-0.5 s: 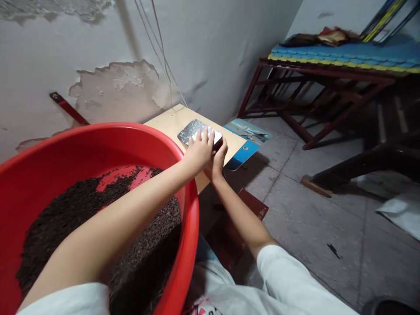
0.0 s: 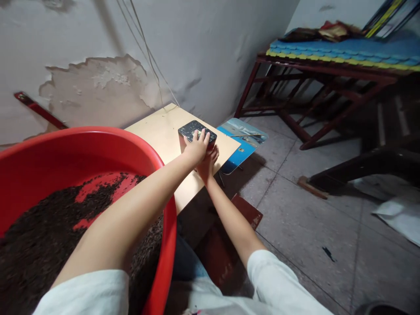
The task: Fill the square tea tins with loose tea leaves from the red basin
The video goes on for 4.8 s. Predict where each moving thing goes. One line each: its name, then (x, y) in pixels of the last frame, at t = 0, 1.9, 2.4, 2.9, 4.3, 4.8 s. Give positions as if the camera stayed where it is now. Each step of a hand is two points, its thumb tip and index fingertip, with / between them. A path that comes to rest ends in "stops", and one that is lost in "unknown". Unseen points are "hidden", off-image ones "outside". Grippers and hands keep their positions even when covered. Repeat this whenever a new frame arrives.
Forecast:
pink square tea tin with black lid: (196, 145) (200, 113) (182, 127) (121, 175) stops
left hand: (202, 151)/(207, 133) (197, 144)/(200, 140) (45, 277)/(66, 257) unknown
right hand: (193, 157)/(214, 148) (195, 134)/(210, 125) unknown

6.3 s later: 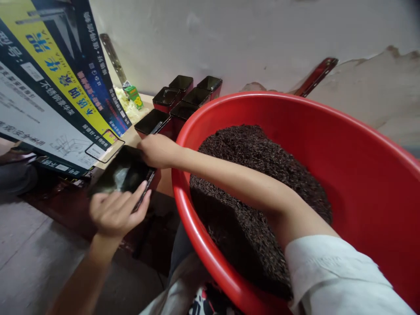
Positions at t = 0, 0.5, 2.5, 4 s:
pink square tea tin: (126, 179) (217, 98) (294, 138) (280, 136)
black square tin lid: (123, 173) (212, 93) (242, 92) (241, 137)
clear plastic liner bag: hidden hidden (285, 149) (278, 161)
left hand: (142, 196)/(152, 180) (235, 150)/(249, 156) (255, 80)/(254, 71) unknown
right hand: (144, 153)/(143, 154) (298, 99)/(281, 38) (322, 153)/(319, 132) (299, 159)/(298, 134)

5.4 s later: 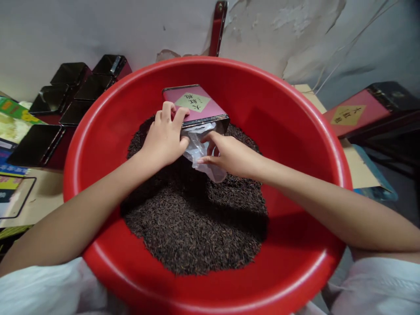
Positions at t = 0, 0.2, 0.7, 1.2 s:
left hand: (181, 137)/(187, 115) (178, 134)/(186, 114) (176, 132)/(186, 117) (170, 134)/(189, 120)
right hand: (198, 159)/(200, 145) (207, 144)/(206, 146) (219, 161)/(209, 161) (211, 151)/(220, 142)

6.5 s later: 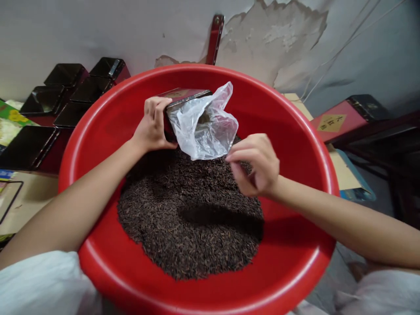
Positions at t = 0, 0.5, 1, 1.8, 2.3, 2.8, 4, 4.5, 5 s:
pink square tea tin: (184, 109) (193, 108) (190, 113) (191, 112) (190, 112) (189, 113) (182, 101) (196, 109) (191, 120)
clear plastic liner bag: (205, 125) (199, 145) (199, 133) (200, 134) (200, 131) (200, 124) (198, 85) (214, 104) (200, 115)
left hand: (181, 147)/(170, 101) (182, 144)/(172, 107) (185, 145)/(174, 102) (181, 146)/(178, 102) (181, 146)/(178, 99) (184, 141)/(178, 97) (183, 130)/(160, 84) (196, 143)/(172, 95) (186, 143)/(174, 99)

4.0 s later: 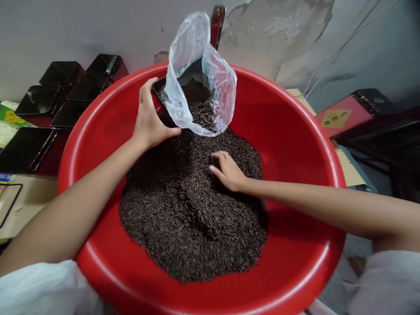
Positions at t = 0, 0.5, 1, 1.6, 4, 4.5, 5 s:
pink square tea tin: (184, 98) (198, 106) (193, 117) (192, 120) (194, 123) (187, 106) (188, 103)
clear plastic liner bag: (200, 81) (218, 100) (203, 113) (202, 121) (209, 127) (199, 95) (200, 88)
left hand: (185, 128)/(160, 80) (199, 142)/(173, 92) (188, 142)/(175, 96) (185, 142)/(177, 98) (185, 151)/(182, 104) (181, 135)/(168, 89) (184, 132)/(166, 87)

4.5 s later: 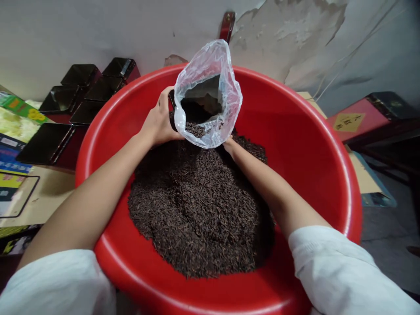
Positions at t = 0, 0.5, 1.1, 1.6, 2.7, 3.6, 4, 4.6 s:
pink square tea tin: (196, 107) (197, 104) (198, 111) (199, 120) (201, 122) (201, 118) (201, 118) (200, 121)
clear plastic liner bag: (208, 96) (209, 89) (211, 103) (214, 117) (218, 118) (217, 115) (216, 116) (216, 119)
left hand: (189, 135)/(178, 90) (192, 131)/(176, 89) (191, 137)/(182, 97) (186, 138)/(187, 102) (190, 144)/(192, 104) (190, 143)/(188, 99) stops

